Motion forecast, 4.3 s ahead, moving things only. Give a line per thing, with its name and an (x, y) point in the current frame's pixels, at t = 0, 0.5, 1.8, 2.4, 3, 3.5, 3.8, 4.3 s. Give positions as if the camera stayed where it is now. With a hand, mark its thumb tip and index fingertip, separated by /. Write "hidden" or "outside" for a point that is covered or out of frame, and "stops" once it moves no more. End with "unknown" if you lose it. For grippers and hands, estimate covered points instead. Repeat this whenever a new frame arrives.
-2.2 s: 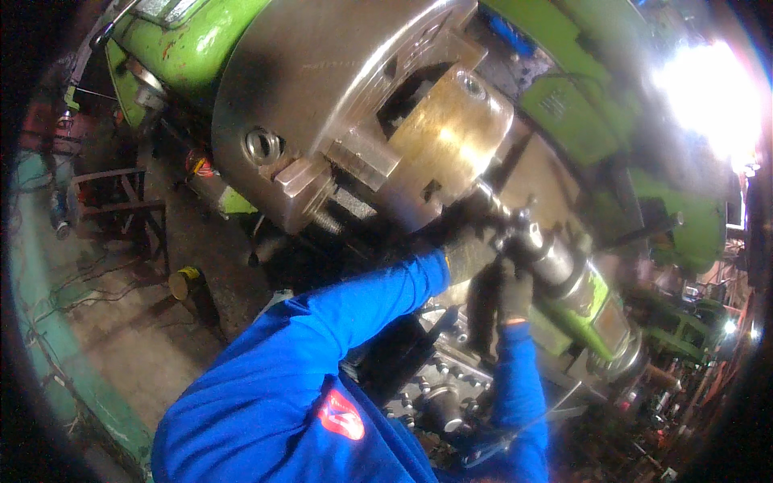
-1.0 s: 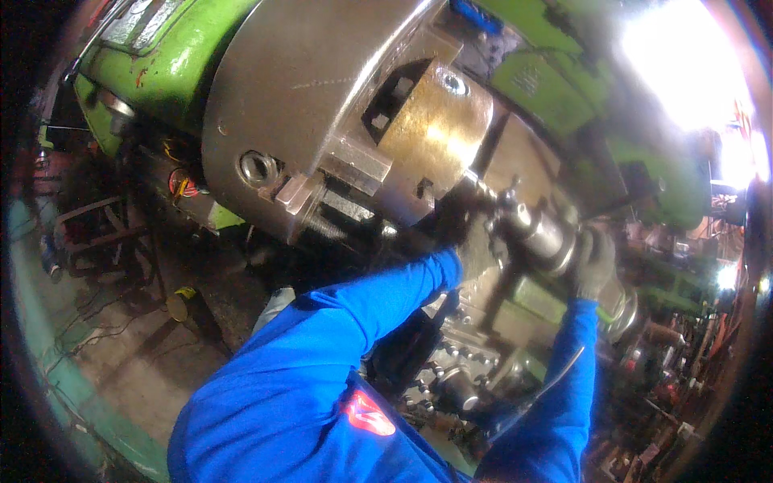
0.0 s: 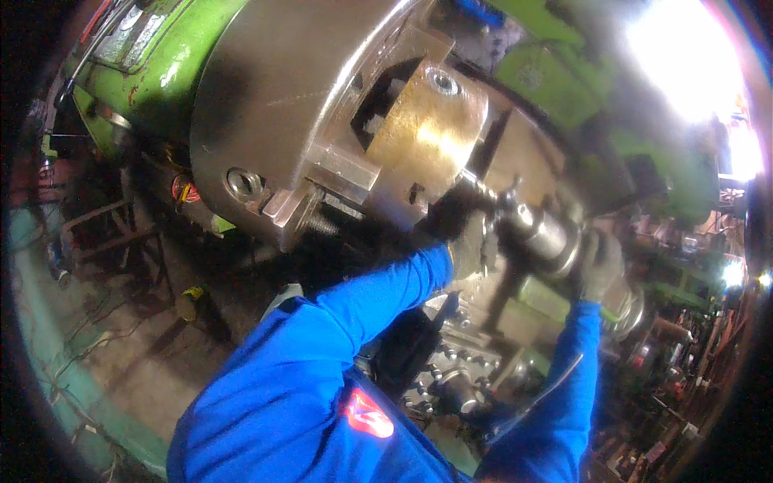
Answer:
small steel wrench: (488, 245) (484, 244) (463, 242) (464, 238) (462, 231) (467, 227) hidden hidden
left hand: (493, 206)/(512, 221) (496, 204)/(507, 223) (463, 209)/(478, 227) (469, 210)/(475, 231) (472, 209)/(474, 225) (481, 209)/(481, 227) (489, 216)/(490, 231) (495, 212)/(494, 218)

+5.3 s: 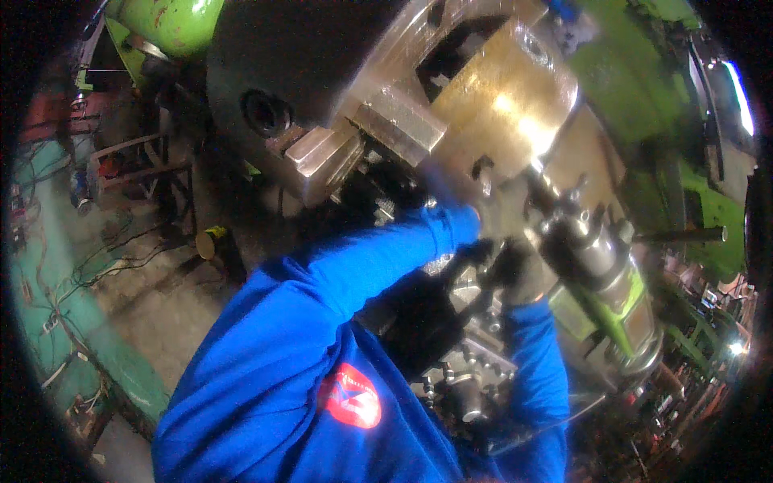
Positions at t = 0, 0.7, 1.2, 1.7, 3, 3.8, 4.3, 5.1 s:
small steel wrench: (533, 237) (539, 230) (544, 232) (545, 224) (519, 258) hidden hidden hidden
left hand: (547, 211)/(550, 195) (549, 212)/(559, 203) (545, 206)/(559, 193) (540, 213)/(552, 191) (429, 263)/(437, 248) (431, 292)/(444, 285) (450, 302)/(466, 296) (615, 316)/(636, 285)
right hand: (508, 237)/(497, 238) (513, 255)/(515, 243) (537, 249)/(534, 226) (537, 244)/(535, 225) (523, 269)/(519, 252) (616, 245)/(618, 230) (616, 246)/(620, 237) (569, 262)/(569, 245)

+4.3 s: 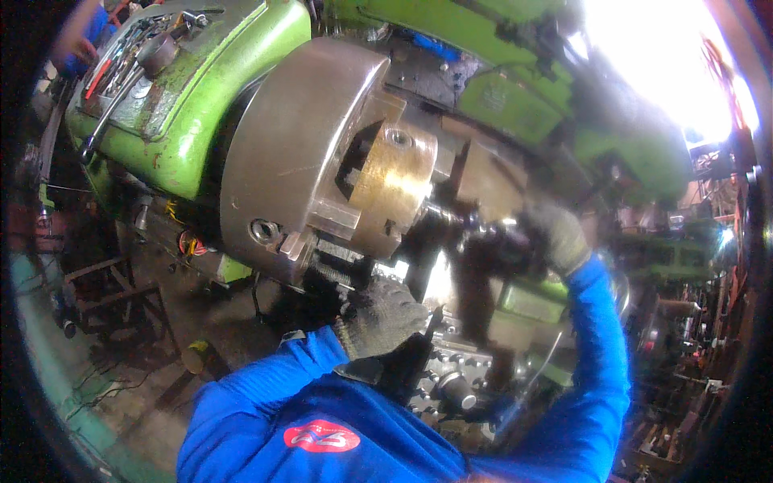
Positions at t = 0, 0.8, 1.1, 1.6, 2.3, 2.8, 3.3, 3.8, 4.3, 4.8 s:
left hand: (412, 328)/(422, 319) (528, 275)/(530, 247) (441, 203)/(442, 167) (213, 122)/(222, 98) (218, 116)/(212, 82) (214, 110)/(205, 91) (207, 110)/(199, 92) stops
right hand: (524, 231)/(524, 223) (490, 261)/(487, 250) (485, 258)/(490, 267) (509, 244)/(506, 234) (487, 234)/(486, 215) (477, 242)/(477, 210) (509, 221)/(509, 198) (496, 180)/(486, 180) (490, 187)/(483, 190) (491, 190)/(481, 188)

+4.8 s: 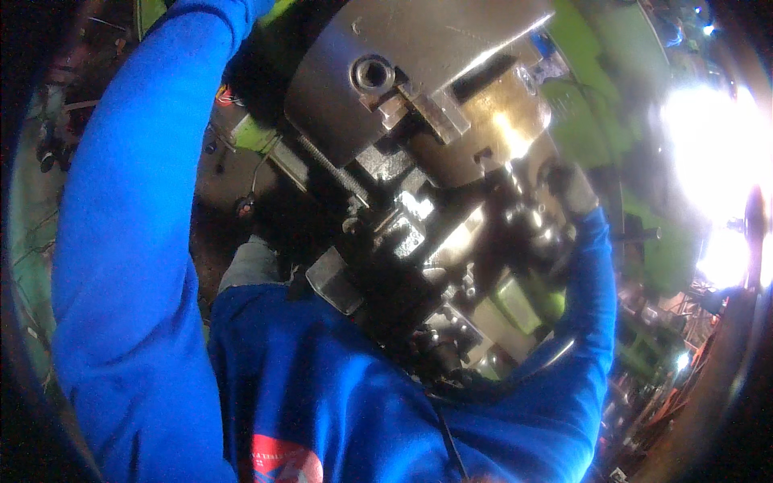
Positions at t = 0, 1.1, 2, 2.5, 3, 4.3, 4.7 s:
steel T-handle chuck key: hidden hidden hidden hidden hidden (616, 225) (584, 241)
right hand: (549, 181)/(541, 174) (543, 165)/(538, 171) (554, 164)/(542, 157) (551, 168)/(541, 160) (555, 172)/(550, 160) (667, 241)/(653, 225) (594, 240)/(592, 246)

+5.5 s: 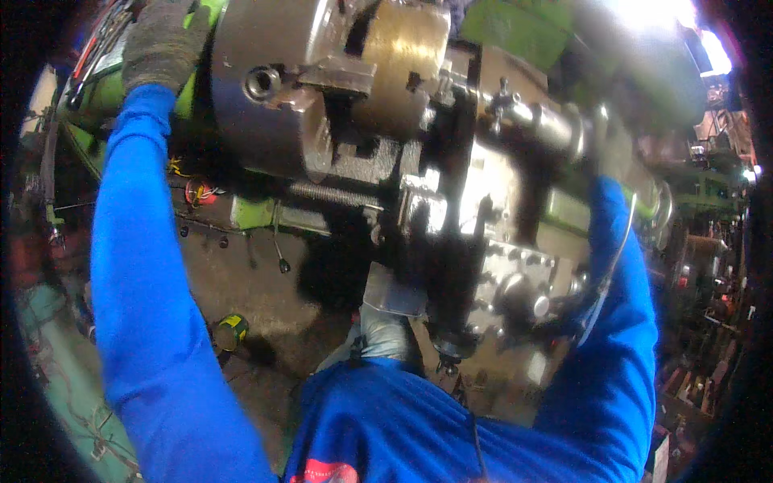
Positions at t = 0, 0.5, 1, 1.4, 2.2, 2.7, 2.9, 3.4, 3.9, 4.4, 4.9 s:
steel T-handle chuck key: (601, 123) (600, 119) (601, 121) (670, 110) (346, 52) (469, 205) (455, 203) (472, 247) (247, 204) (194, 198) (367, 217)
left hand: (197, 17)/(191, 3) (189, 14)/(182, 4) (205, 14)/(189, 12) (210, 9)/(198, 7) (449, 174)/(459, 158) (373, 253)/(371, 231) (382, 249)/(382, 228) (418, 268)/(409, 250) (407, 275)/(396, 263) (378, 272)/(377, 245) (392, 260)/(393, 220)
right hand: (595, 109)/(603, 111) (593, 109)/(604, 111) (589, 113)/(597, 112) (657, 95)/(657, 83) (399, 60)/(420, 65) (542, 207)/(526, 214) (532, 203)/(513, 202) (562, 179)/(527, 187) (264, 223)/(267, 207) (213, 220)/(216, 201) (355, 236)/(369, 198)

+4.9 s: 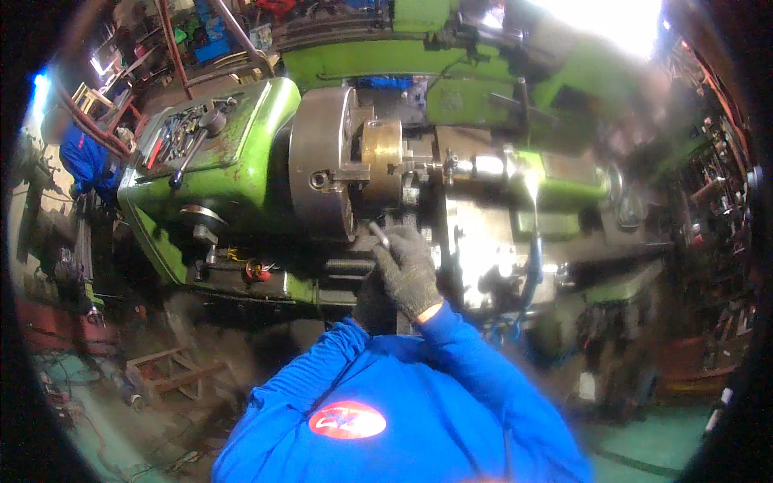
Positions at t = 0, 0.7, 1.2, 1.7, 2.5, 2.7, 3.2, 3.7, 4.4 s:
steel T-handle chuck key: (382, 238) (397, 259) (407, 229) (414, 226) (426, 220) (426, 219) (429, 233) (429, 232) (432, 222)
left hand: (405, 277)/(401, 254) (410, 266)/(400, 266) (427, 223)/(425, 217) (447, 194)/(451, 194) (444, 186)/(448, 187) (445, 186)/(451, 186) (449, 197)/(447, 202) (446, 203)/(445, 200) (448, 208)/(446, 208)
right hand: (377, 247)/(381, 230) (538, 142)/(544, 139) (529, 154)/(535, 152) stops

